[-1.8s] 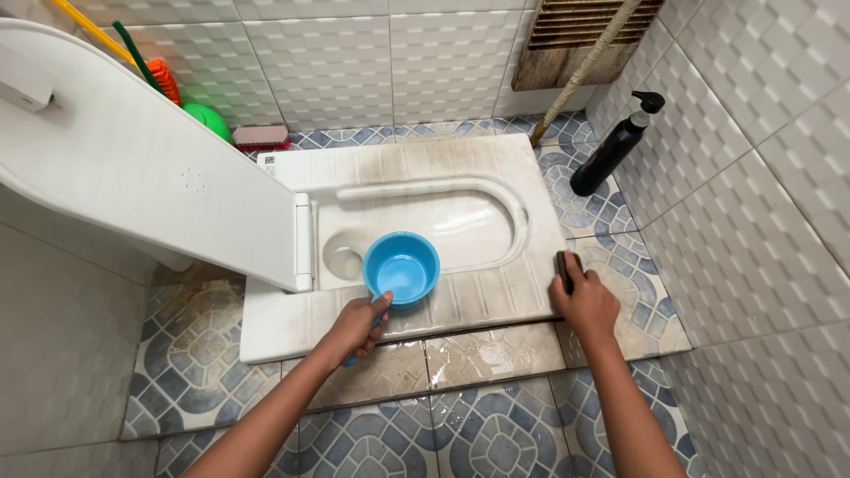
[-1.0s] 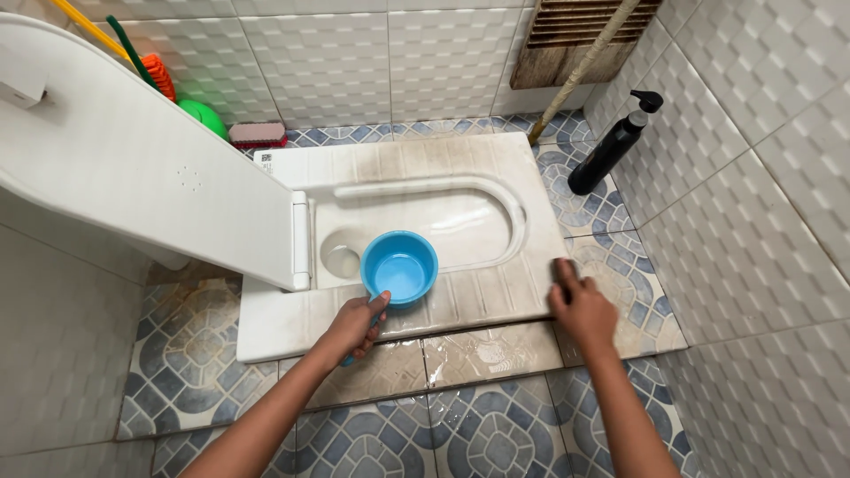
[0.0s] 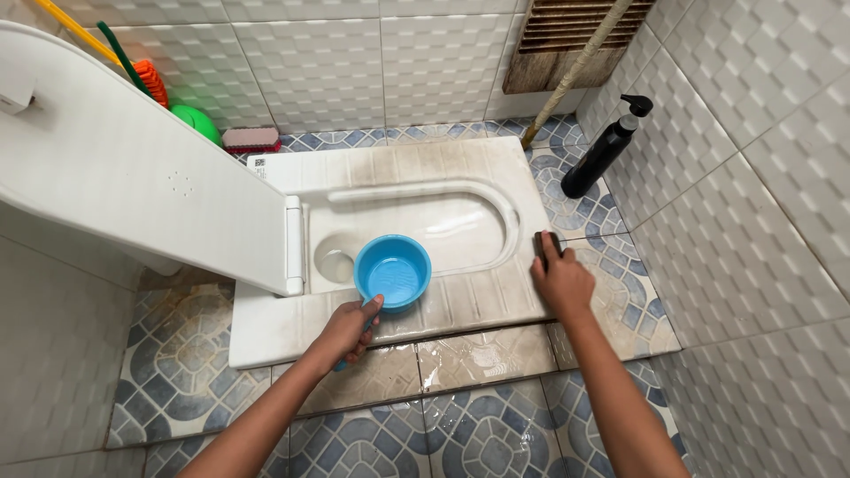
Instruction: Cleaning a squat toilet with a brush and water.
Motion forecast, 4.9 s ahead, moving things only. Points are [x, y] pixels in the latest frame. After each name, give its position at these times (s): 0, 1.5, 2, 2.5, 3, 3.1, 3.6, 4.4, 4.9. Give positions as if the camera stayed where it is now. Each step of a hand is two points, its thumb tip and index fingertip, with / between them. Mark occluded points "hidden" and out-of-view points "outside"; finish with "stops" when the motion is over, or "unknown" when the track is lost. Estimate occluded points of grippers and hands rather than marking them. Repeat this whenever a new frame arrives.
blue plastic water dipper: [393, 274] [574, 254] [546, 227] [462, 259] [469, 243] stops
dark hand scrub brush: [546, 248] [543, 298] [543, 285] [549, 289] [526, 279] [525, 280] [531, 279] [552, 287] [545, 276]
left hand: [380, 296]/[369, 323] [511, 279]/[489, 279] [489, 264]/[469, 264] [421, 284]/[406, 309] [470, 263]/[464, 243] [495, 268]/[492, 247] [487, 250]/[483, 248] [347, 240]/[344, 209] [384, 288]/[384, 330]
right hand: [534, 261]/[542, 233] [544, 282]/[526, 299] [545, 273]/[525, 285] [554, 279]/[533, 267] [532, 272]/[518, 260] [527, 272]/[512, 261] [536, 270]/[519, 261] [556, 277]/[538, 270] [539, 287]/[543, 266]

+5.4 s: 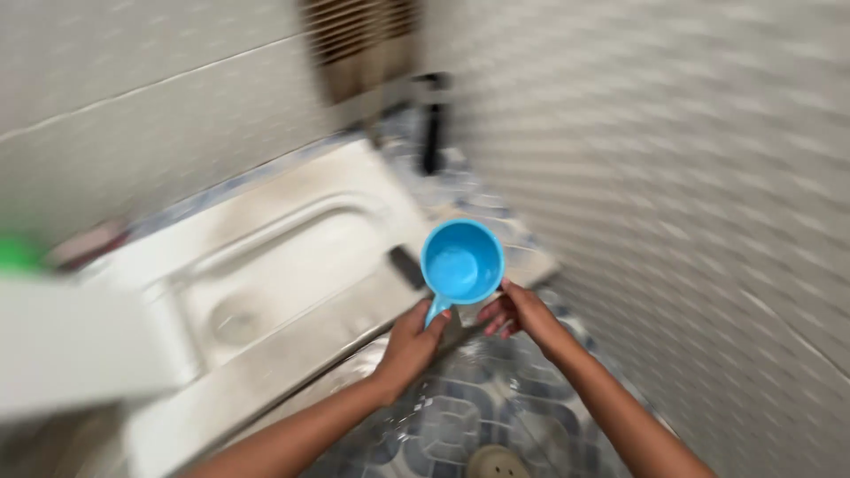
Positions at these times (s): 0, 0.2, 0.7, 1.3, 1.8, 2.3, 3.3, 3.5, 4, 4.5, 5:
blue plastic water dipper: [462, 262] [753, 287] outside outside outside outside outside hidden [565, 391] [302, 244] [352, 180]
dark hand scrub brush: [406, 267] [406, 267] [406, 267] [406, 267] [406, 267] [406, 267] [406, 267] [406, 267] [406, 267] [386, 218] [384, 225]
left hand: [446, 314]/[444, 324] [558, 337]/[555, 337] [643, 435]/[676, 440] outside outside outside outside outside [498, 320]/[509, 331] [345, 276]/[352, 290] [358, 247]/[362, 262]
right hand: [507, 279]/[487, 300] [594, 341]/[571, 350] outside/[642, 470] outside outside outside outside outside [510, 383]/[505, 395] [379, 243]/[377, 208] [382, 209]/[373, 210]

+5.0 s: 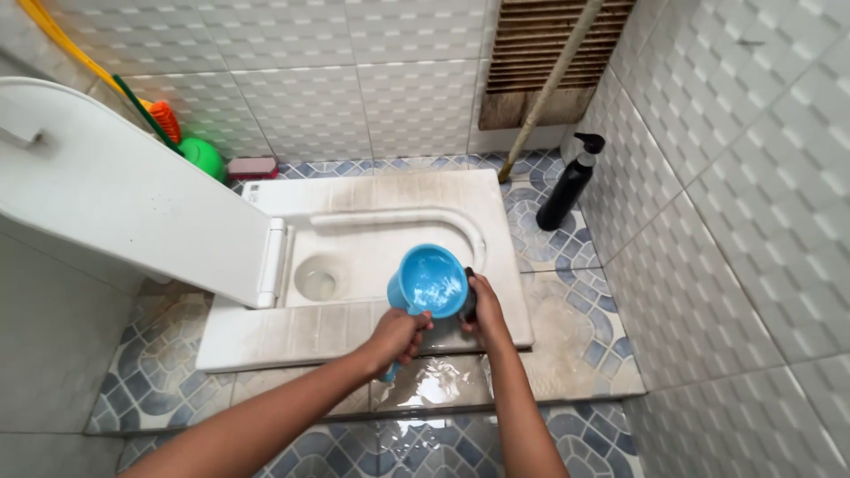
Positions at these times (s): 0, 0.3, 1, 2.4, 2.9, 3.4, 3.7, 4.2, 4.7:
blue plastic water dipper: [430, 281] [440, 280] [425, 277] [323, 288] [332, 291] [327, 290] [328, 288] [460, 295] [499, 288]
dark hand scrub brush: [469, 295] [500, 286] [497, 193] [552, 265] [385, 303] [555, 289] [413, 306] [639, 343] [631, 353]
left hand: [428, 312]/[426, 328] [436, 311]/[436, 325] [418, 304]/[423, 322] [321, 313]/[324, 334] [328, 317]/[326, 336] [323, 317]/[322, 335] [327, 315]/[320, 334] [449, 321]/[435, 339] [486, 313]/[472, 329]
right hand: [475, 277]/[466, 272] [490, 289]/[499, 269] [483, 204]/[492, 178] [539, 272]/[551, 250] [380, 323]/[384, 289] [540, 292]/[553, 276] [412, 326]/[420, 291] [619, 347]/[646, 325] [614, 365]/[634, 343]

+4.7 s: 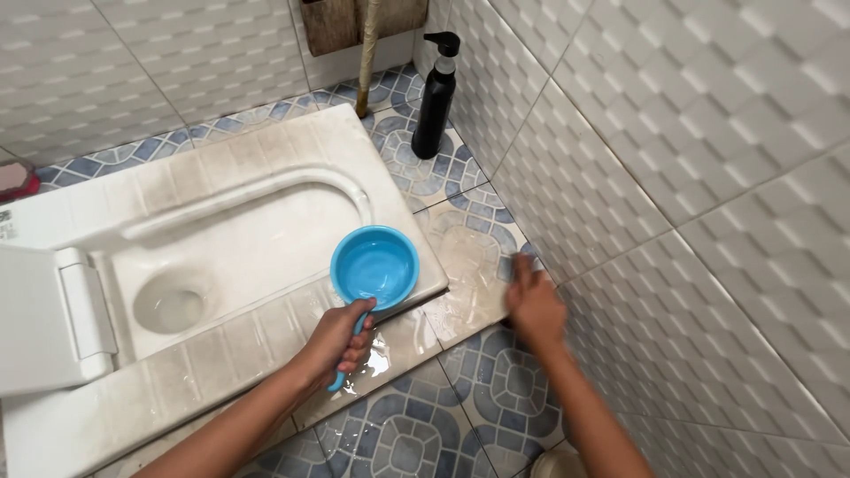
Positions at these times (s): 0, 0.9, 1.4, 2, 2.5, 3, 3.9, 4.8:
blue plastic water dipper: [375, 268] [369, 271] [386, 281] [387, 274] [384, 258] [376, 252] [378, 249] [383, 251]
dark hand scrub brush: [522, 270] [463, 272] [492, 292] [499, 310] [406, 184] [468, 277] [476, 278] [501, 271]
left hand: [371, 302]/[363, 326] [364, 303]/[361, 329] [384, 309]/[384, 334] [387, 310]/[385, 332] [383, 293]/[383, 316] [377, 287]/[382, 309] [380, 281]/[385, 305] [382, 285]/[388, 307]
right hand: [512, 286]/[522, 257] [461, 287]/[467, 253] [516, 311]/[487, 276] [516, 339]/[488, 302] [425, 206]/[397, 176] [492, 302]/[457, 269] [496, 304]/[465, 272] [503, 293]/[494, 260]

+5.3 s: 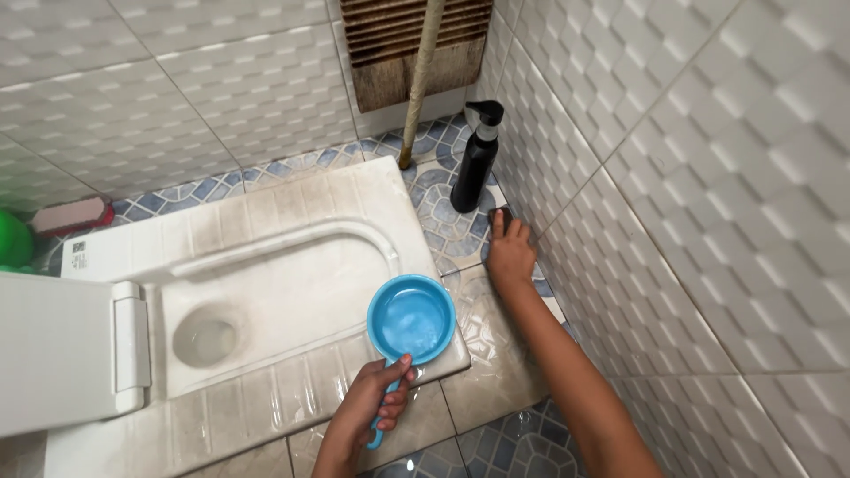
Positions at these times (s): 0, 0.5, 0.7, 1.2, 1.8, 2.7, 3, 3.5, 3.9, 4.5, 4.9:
dark hand scrub brush: [499, 220] [557, 339] [521, 260] [540, 314] [519, 243] [496, 264] [515, 269] [568, 293] [555, 260] [570, 294] [577, 297]
left hand: [408, 355]/[408, 380] [411, 355]/[412, 379] [412, 354]/[412, 379] [412, 355]/[414, 379] [414, 356]/[414, 381] [414, 356]/[414, 380] [415, 360]/[415, 384] [425, 357]/[424, 380] [424, 359]/[421, 383] [421, 354]/[419, 378] [416, 353]/[414, 377]
right hand: [495, 239]/[501, 211] [538, 360]/[557, 326] [505, 277]/[520, 246] [525, 333]/[537, 297] [505, 259]/[516, 228] [483, 282]/[494, 250] [506, 289]/[515, 254] [585, 302]/[586, 287] [570, 283]/[568, 267] [583, 318]/[566, 284] [588, 317]/[572, 281]

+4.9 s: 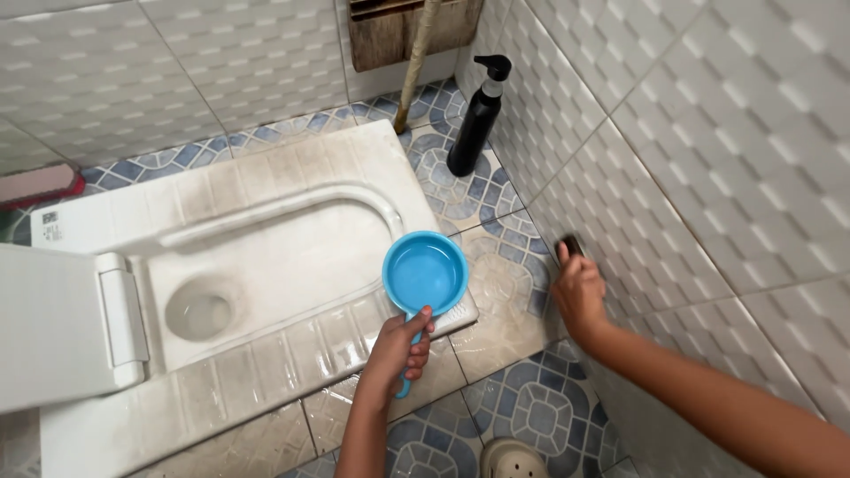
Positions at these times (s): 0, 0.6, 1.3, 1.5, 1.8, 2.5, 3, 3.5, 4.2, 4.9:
dark hand scrub brush: [568, 250] [557, 250] [489, 196] [504, 221] [522, 294] [465, 241] [478, 241] [498, 279] [445, 207] [482, 206]
right hand: [579, 267]/[563, 235] [573, 269]/[554, 239] [475, 214]/[483, 182] [488, 239]/[499, 205] [508, 316]/[514, 278] [459, 264]/[453, 232] [470, 262]/[468, 227] [490, 305]/[488, 271] [438, 229]/[433, 197] [492, 220]/[467, 196]

